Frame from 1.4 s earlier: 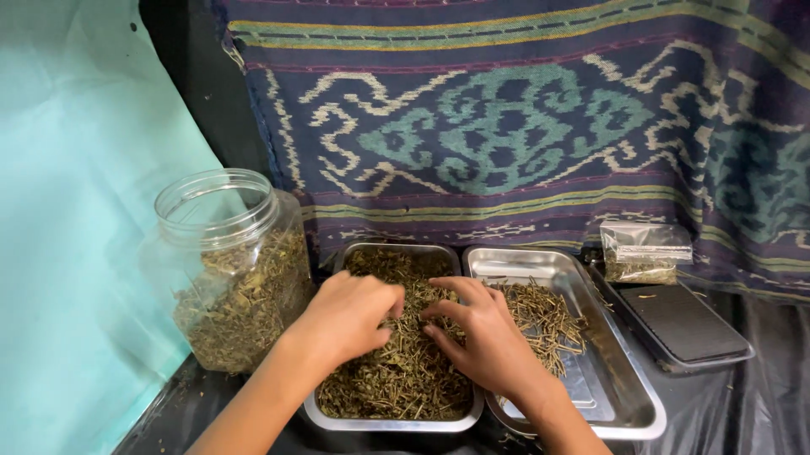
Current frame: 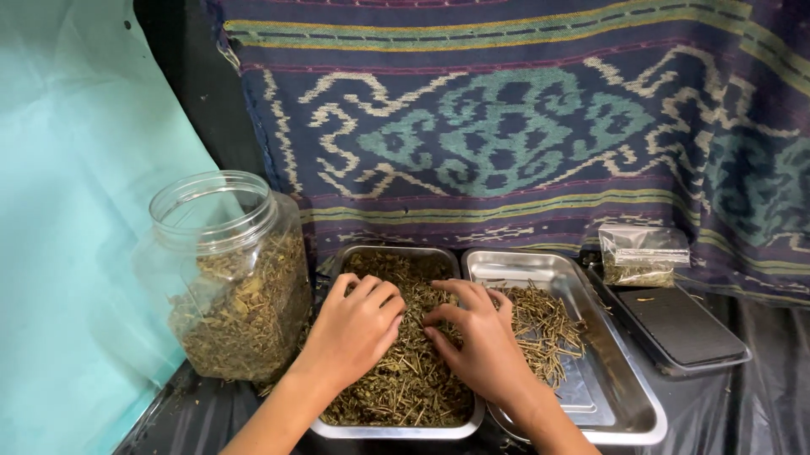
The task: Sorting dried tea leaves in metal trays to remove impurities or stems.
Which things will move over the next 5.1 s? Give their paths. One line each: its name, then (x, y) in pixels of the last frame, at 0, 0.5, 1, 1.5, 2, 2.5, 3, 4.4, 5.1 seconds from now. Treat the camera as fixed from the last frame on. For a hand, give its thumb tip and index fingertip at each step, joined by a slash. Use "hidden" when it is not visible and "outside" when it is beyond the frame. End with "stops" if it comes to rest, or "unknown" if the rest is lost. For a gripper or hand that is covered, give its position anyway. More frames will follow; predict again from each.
dried tea leaf: hidden (419, 324) (334, 229) hidden hidden hidden hidden hidden hidden
left hand: (400, 318)/(400, 307) (408, 327)/(409, 319) (328, 243)/(324, 244) (226, 196)/(232, 197) (371, 377)/(359, 364) (384, 350)/(378, 344) (410, 321)/(408, 315) (404, 334)/(402, 330) (409, 328)/(419, 310)
right hand: (430, 333)/(426, 326) (432, 331)/(428, 322) (431, 333)/(427, 323) (424, 336)/(421, 325) (423, 340)/(420, 326) (424, 341)/(420, 328) (434, 329)/(432, 317) (447, 317)/(449, 309) (424, 332)/(424, 320)

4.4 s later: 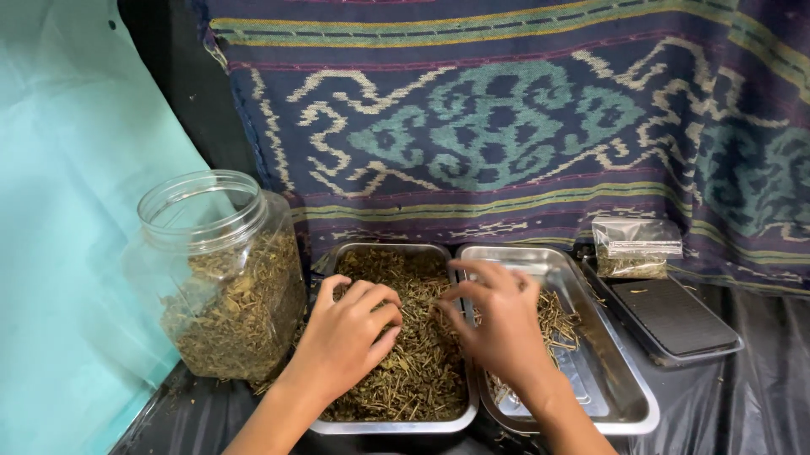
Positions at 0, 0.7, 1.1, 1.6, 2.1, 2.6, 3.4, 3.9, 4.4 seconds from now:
left hand: (397, 328)/(395, 325) (401, 323)/(411, 305) (401, 322)/(407, 304) (384, 306)/(386, 299) (385, 308)/(388, 299) (402, 323)/(403, 312) (405, 335)/(413, 324) (405, 326)/(405, 317) (403, 324)/(399, 319)
right hand: (440, 311)/(442, 303) (416, 326)/(416, 314) (422, 321)/(418, 312) (456, 303)/(460, 288) (397, 356)/(397, 336) (406, 343)/(408, 335) (414, 337)/(414, 333) stops

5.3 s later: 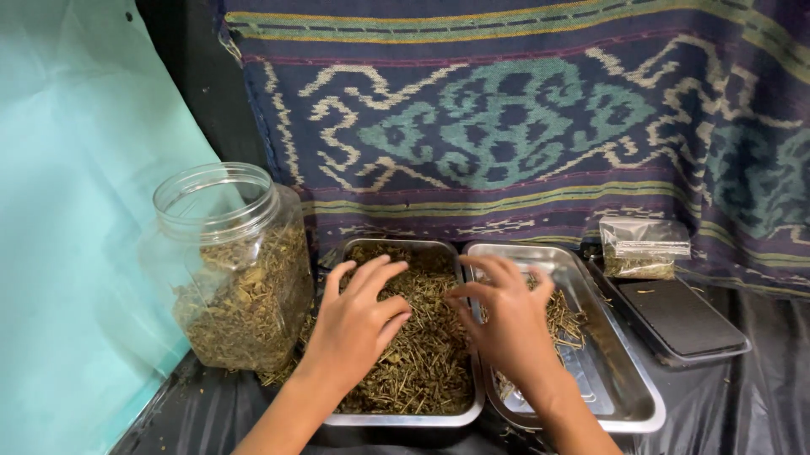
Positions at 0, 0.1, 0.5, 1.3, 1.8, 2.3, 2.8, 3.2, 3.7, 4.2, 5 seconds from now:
dried tea leaf: hidden hidden hidden hidden hidden (424, 319) (360, 242) hidden hidden hidden hidden
left hand: (403, 319)/(407, 312) (397, 311)/(401, 306) (396, 311)/(399, 304) (398, 310)/(399, 305) (402, 315)/(404, 309) (419, 318)/(418, 313) (359, 238)/(354, 249) (239, 185)/(248, 203) (388, 329)/(384, 307) (393, 318)/(392, 316) (419, 323)/(416, 314)
right hand: (452, 308)/(449, 299) (471, 293)/(472, 285) (430, 350)/(439, 321) (420, 346)/(422, 335) (424, 336)/(426, 332) (423, 325)/(424, 321) (429, 319)/(428, 314) (427, 322)/(427, 315) (428, 324)/(428, 314) (429, 322)/(428, 317) (433, 323)/(433, 318)

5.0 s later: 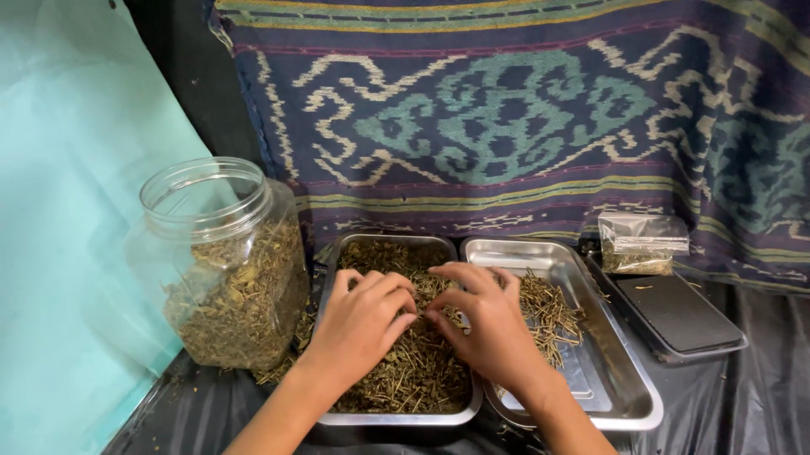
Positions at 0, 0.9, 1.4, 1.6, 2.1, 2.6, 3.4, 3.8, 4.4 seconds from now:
left hand: (415, 319)/(413, 310) (397, 304)/(393, 297) (381, 296)/(381, 294) (384, 293)/(384, 289) (398, 320)/(408, 310) (409, 328)/(411, 322) (407, 320)/(411, 312) (397, 314)/(399, 308) (414, 325)/(416, 305)
right hand: (429, 320)/(429, 315) (428, 323)/(428, 320) (484, 290)/(495, 286) (431, 339)/(439, 329) (426, 341)/(430, 333) (426, 340)/(428, 334) (440, 318)/(440, 314) (444, 332)/(445, 327) (431, 324)/(427, 320)

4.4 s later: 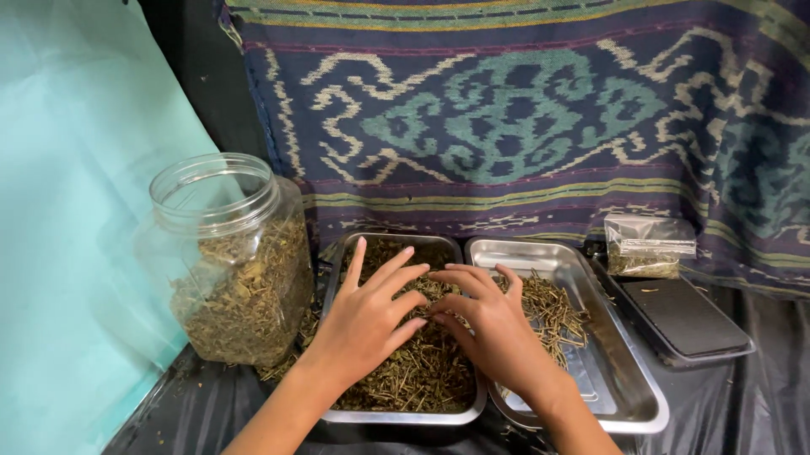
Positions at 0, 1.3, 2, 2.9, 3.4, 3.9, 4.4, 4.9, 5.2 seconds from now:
left hand: (421, 323)/(423, 303) (410, 310)/(406, 309) (419, 320)/(412, 312) (418, 318)/(416, 312) (403, 307)/(406, 301) stops
right hand: (437, 323)/(433, 318) (441, 323)/(425, 297) (436, 323)/(436, 316) (434, 324)/(430, 312) (476, 292)/(479, 283) (428, 333)/(424, 325) (477, 299)/(479, 294) (447, 343)/(457, 335) (426, 348)/(431, 340)

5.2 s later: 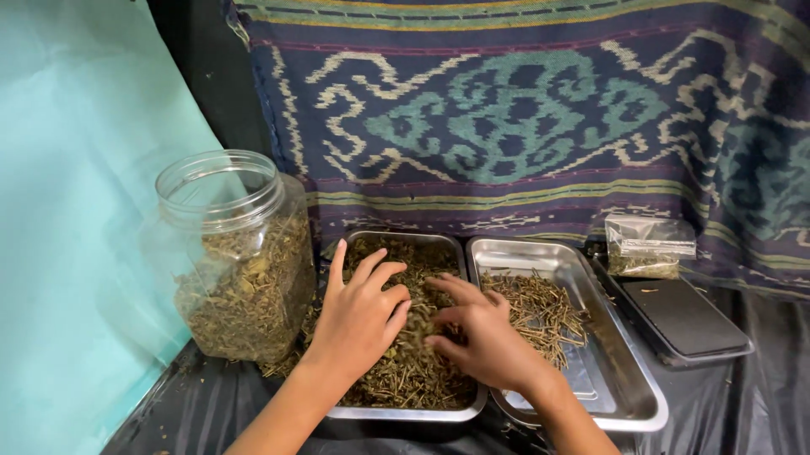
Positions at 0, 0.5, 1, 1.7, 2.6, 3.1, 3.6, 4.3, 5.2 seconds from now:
clump of dried tea leaves: (428, 329) (434, 344) (422, 327) (420, 329) (409, 333) hidden hidden hidden hidden
left hand: (408, 303)/(405, 301) (399, 292)/(397, 293) (402, 295)/(399, 295) (402, 296)/(401, 296) (394, 294)/(396, 288) (424, 318)/(419, 306) (418, 312)/(425, 307) (216, 174)/(214, 180) (424, 300)/(424, 292)
right hand: (427, 346)/(432, 338) (434, 397)/(442, 327) (441, 348)/(428, 316) (438, 358)/(440, 336) (426, 351)/(423, 337) (429, 328)/(435, 322) (430, 322)/(429, 320) (426, 324)/(427, 317) (438, 323)/(440, 315)

